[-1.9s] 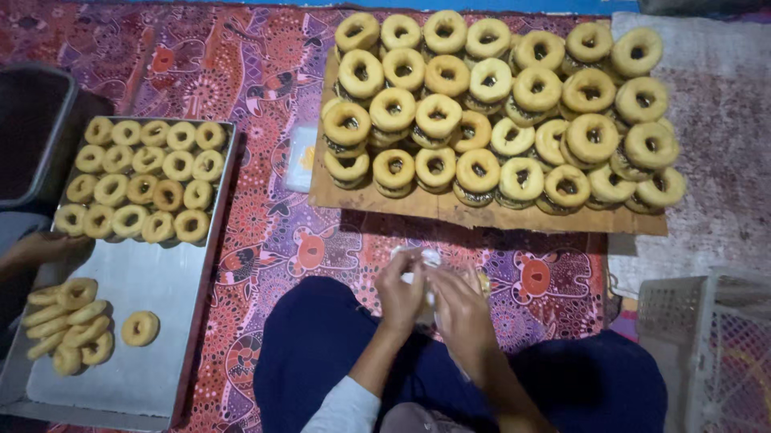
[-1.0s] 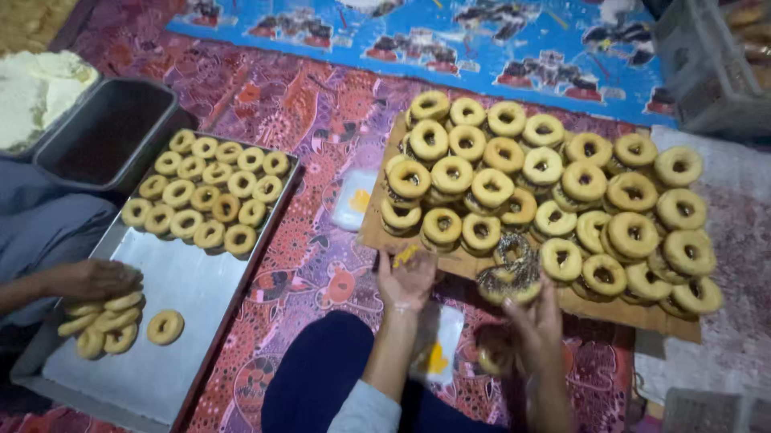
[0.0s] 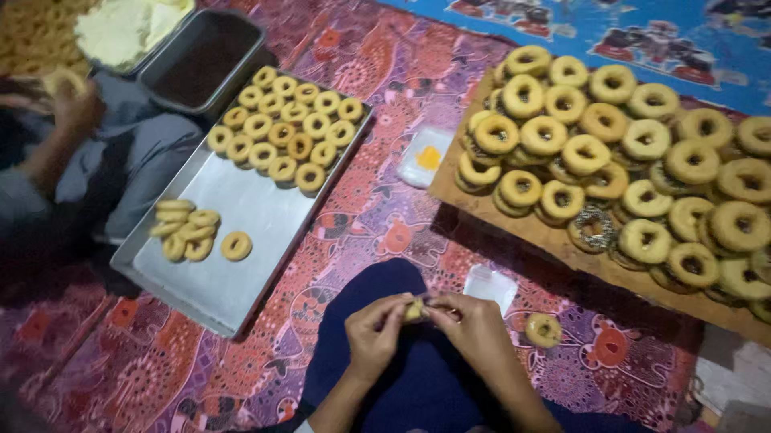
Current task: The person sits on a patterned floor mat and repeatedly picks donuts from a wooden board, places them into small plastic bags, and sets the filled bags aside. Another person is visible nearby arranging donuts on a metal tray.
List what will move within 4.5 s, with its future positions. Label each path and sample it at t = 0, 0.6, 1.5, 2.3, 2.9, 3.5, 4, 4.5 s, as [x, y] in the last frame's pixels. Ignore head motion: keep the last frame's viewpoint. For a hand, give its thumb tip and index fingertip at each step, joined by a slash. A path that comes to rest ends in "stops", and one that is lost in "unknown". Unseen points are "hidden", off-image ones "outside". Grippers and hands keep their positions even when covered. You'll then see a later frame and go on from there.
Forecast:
chocolate sprinkle donut: [413, 312] [404, 331] [384, 354] [554, 324] stops
chocolate sprinkle donut: [644, 242] [644, 242] [644, 242] [644, 242] [644, 242] [644, 242] [613, 280] [538, 254]
clear plastic bag with yellow logo: [413, 309] [404, 328] [384, 350] [551, 324] stops
clear plastic bag with yellow logo: hidden hidden hidden [499, 306] [504, 291] [529, 261] [512, 233] [536, 245]
left hand: [401, 304]/[405, 296] [394, 317]/[398, 306] [368, 325]/[375, 327] [497, 298]/[498, 283] [503, 274]/[504, 252] [536, 244]/[532, 231] [485, 216]/[514, 218] [528, 257]/[538, 250]
right hand: [435, 314]/[436, 302] [413, 299]/[406, 276] [400, 321]/[397, 323] [567, 323]/[558, 323] [518, 294]/[519, 286] [561, 289]/[557, 281] [613, 301]/[632, 263] [534, 267]/[559, 241]

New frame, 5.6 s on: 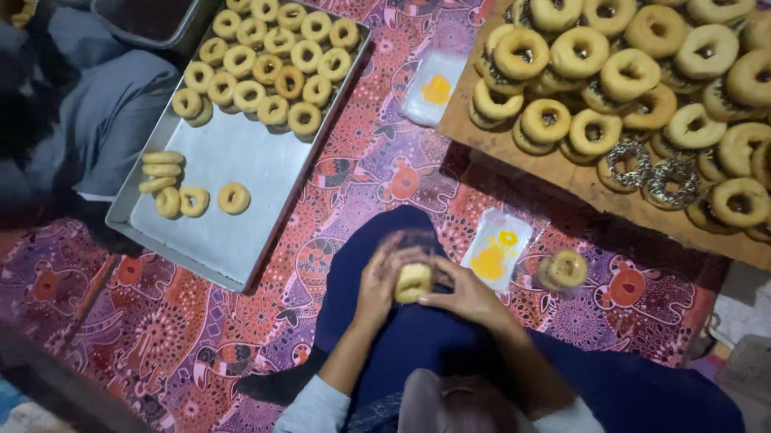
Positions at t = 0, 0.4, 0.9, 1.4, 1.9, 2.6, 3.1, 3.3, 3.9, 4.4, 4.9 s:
bagged donut: [553, 274] [553, 274] [553, 274] [553, 274] [553, 274] [573, 290] [541, 272] [614, 309] outside outside outside
chocolate sprinkle donut: [567, 267] [567, 267] [567, 267] [567, 267] [567, 267] [580, 288] [548, 267] [625, 309] outside outside outside
chocolate sprinkle donut: [413, 283] [413, 287] [423, 287] [416, 284] [416, 262] [593, 285] [560, 263] [647, 309] outside outside outside
clear plastic bag with yellow logo: [565, 268] [565, 268] [565, 268] [565, 268] [565, 268] [579, 289] [546, 267] [622, 308] outside outside outside
clear plastic bag with yellow logo: [413, 273] [414, 276] [423, 285] [414, 278] [416, 261] [595, 285] [561, 263] [648, 309] outside outside outside
left hand: [400, 262]/[396, 236] [394, 253]/[404, 254] [411, 257]/[417, 251] [366, 252]/[374, 242] [385, 273]/[389, 284] [562, 272]/[572, 264] [529, 260]/[532, 257] [588, 299]/[590, 295] [651, 386]/[649, 382] [432, 191]/[429, 166] [514, 207]/[504, 208]
right hand: [427, 294]/[426, 260] [440, 271]/[437, 255] [418, 257]/[410, 234] [421, 284]/[416, 261] [444, 273]/[446, 278] [605, 280]/[612, 281] [561, 271]/[558, 251] [625, 318]/[635, 291] outside outside [701, 402]/[716, 393]

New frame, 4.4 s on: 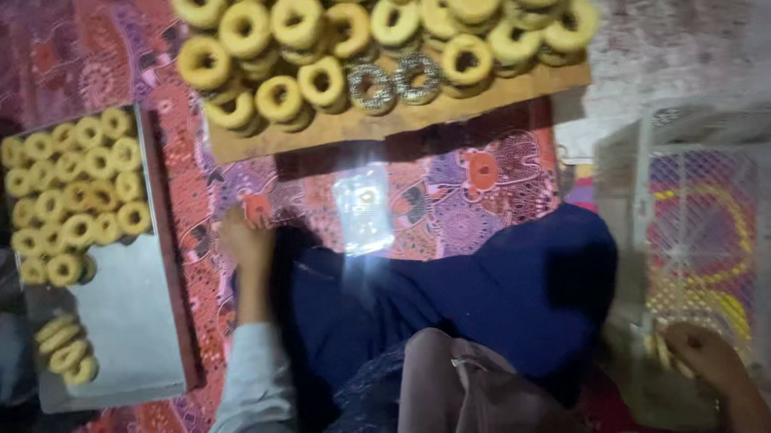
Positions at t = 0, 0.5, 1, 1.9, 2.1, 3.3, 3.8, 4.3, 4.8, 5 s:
bagged donut: [655, 349] [631, 347] hidden hidden hidden hidden hidden hidden hidden hidden
chocolate sprinkle donut: [669, 351] [645, 345] hidden hidden hidden hidden hidden hidden hidden hidden
chocolate sprinkle donut: [684, 358] [662, 344] hidden hidden hidden hidden hidden hidden hidden hidden
chocolate sprinkle donut: [371, 89] [371, 89] [371, 89] [380, 104] [336, 184] [276, 304] [261, 289] [250, 294] [273, 293] [238, 279]
clear plastic bag with yellow logo: [669, 351] [645, 345] hidden hidden hidden hidden hidden hidden hidden hidden
clear plastic bag with yellow logo: [684, 358] [662, 344] hidden hidden hidden hidden hidden hidden hidden hidden
clear plastic bag with yellow logo: hidden [370, 211] [348, 186] [281, 167] [279, 168] [266, 303] [254, 283] [248, 288] [267, 287] [236, 279]
left hand: [269, 216]/[247, 199] [355, 174]/[351, 180] [337, 185]/[334, 180] [242, 167]/[259, 148] [239, 172]/[254, 150] [242, 286]/[249, 277] [230, 289]/[235, 278] [227, 300]/[229, 289] [224, 294]/[241, 285] [218, 298]/[228, 303]
right hand: [647, 326]/[652, 329] [542, 236]/[548, 220] [355, 186]/[354, 179] [352, 128]/[378, 87] [315, 204]/[319, 160] [233, 295]/[211, 283] [257, 286]/[243, 275] [306, 246]/[290, 232] [272, 272]/[267, 270] [263, 265]/[270, 268]

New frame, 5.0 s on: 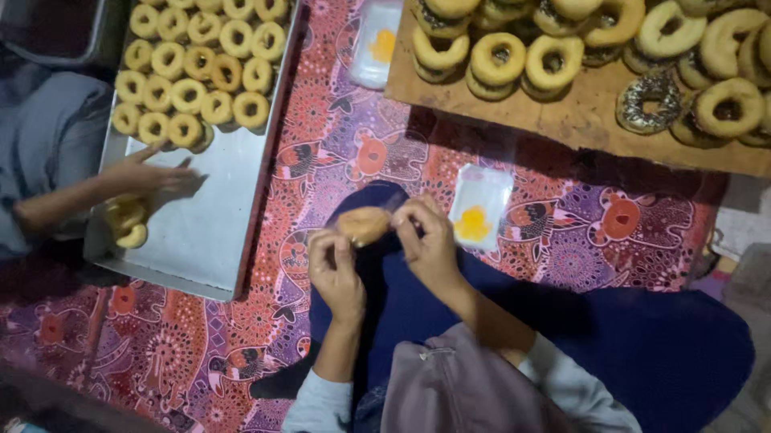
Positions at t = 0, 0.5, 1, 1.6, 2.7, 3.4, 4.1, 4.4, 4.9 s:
chocolate sprinkle donut: [364, 224] [524, 229] [533, 228] [545, 226] stops
chocolate sprinkle donut: [648, 103] [648, 103] [648, 103] [648, 103] [648, 103] [528, 162] [400, 269] [384, 275] [410, 256]
clear plastic bag with yellow logo: [364, 224] [524, 229] [533, 228] [545, 226] stops
clear plastic bag with yellow logo: hidden [496, 213] [499, 198] [546, 220] [527, 146] [522, 140] [400, 261] [383, 272] [409, 256]
left hand: [350, 239]/[355, 248] [486, 207]/[483, 199] [498, 187]/[493, 165] [545, 205]/[550, 199] [491, 115]/[501, 113] [475, 113]/[504, 89] [382, 248]/[390, 242] [373, 251]/[379, 242] [372, 249]/[368, 233]
right hand: [403, 225]/[405, 230] [535, 214]/[530, 217] [511, 196]/[508, 191] [595, 212]/[627, 187] [624, 134]/[707, 100] [530, 182]/[563, 133] [415, 261]/[412, 248] [388, 263]/[372, 245] [411, 271]/[406, 238]

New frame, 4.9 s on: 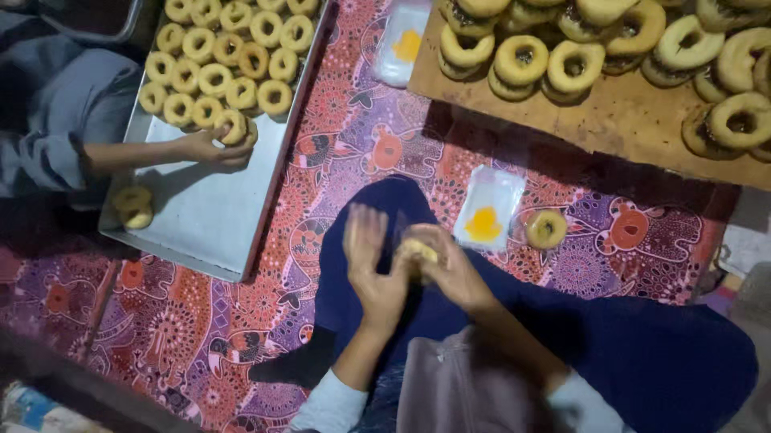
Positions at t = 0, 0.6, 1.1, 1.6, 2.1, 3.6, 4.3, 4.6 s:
chocolate sprinkle donut: [418, 255] [399, 257] [541, 237] [554, 242] stops
chocolate sprinkle donut: outside outside outside outside outside [581, 121] [414, 244] [387, 272]
clear plastic bag with yellow logo: [418, 255] [398, 254] [538, 236] [552, 243] stops
clear plastic bag with yellow logo: hidden hidden [490, 215] [492, 209] [554, 190] [598, 102] [415, 241] [385, 268]
left hand: [384, 245]/[380, 229] [377, 255]/[377, 266] [485, 210]/[488, 196] [500, 202]/[488, 175] [532, 191]/[535, 179] [546, 79]/[588, 52] [395, 237]/[400, 232] [373, 249]/[378, 241]
right hand: [419, 270]/[415, 237] [422, 246]/[427, 253] [563, 225]/[573, 216] [513, 196]/[509, 190] [574, 213]/[582, 187] [603, 144]/[681, 99] [438, 244]/[433, 230] [389, 263]/[381, 247]

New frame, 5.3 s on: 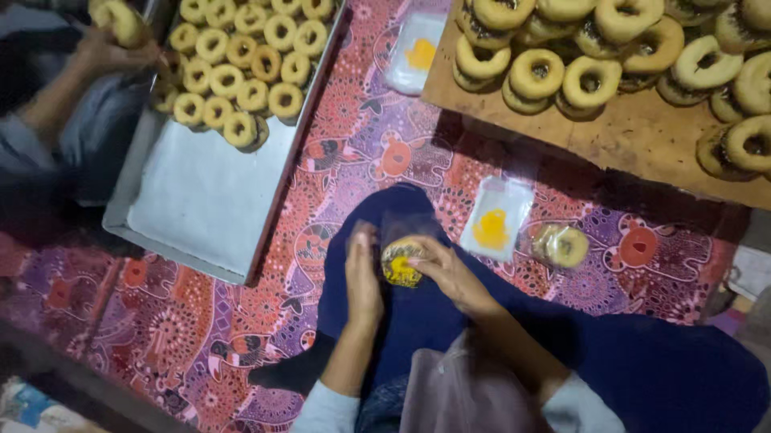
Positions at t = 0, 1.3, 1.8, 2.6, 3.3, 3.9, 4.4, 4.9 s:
chocolate sprinkle donut: [548, 244] [559, 244] [560, 224] outside outside outside outside hidden
chocolate sprinkle donut: [566, 247] [562, 242] [586, 228] outside hidden hidden outside hidden
chocolate sprinkle donut: [406, 261] [545, 238] [565, 228] [700, 420] hidden hidden hidden hidden
clear plastic bag with yellow logo: [546, 244] [557, 244] [558, 223] outside outside outside outside hidden
clear plastic bag with yellow logo: [563, 247] [564, 242] [589, 228] outside hidden hidden outside hidden
clear plastic bag with yellow logo: [406, 254] [557, 237] [573, 233] outside hidden hidden hidden hidden
clear plastic bag with yellow logo: hidden hidden hidden hidden [489, 211] [568, 220] [609, 185] [587, 126]
left hand: [370, 233]/[375, 221] [559, 230]/[547, 229] [530, 203]/[551, 205] [715, 422]/[729, 382] [486, 192]/[483, 189] [561, 208]/[571, 168] [618, 177]/[609, 139] [551, 92]/[589, 93]
right hand: [415, 257]/[406, 239] [594, 239]/[581, 230] [597, 282]/[598, 274] outside outside [588, 234]/[594, 214] [631, 223]/[632, 195] outside

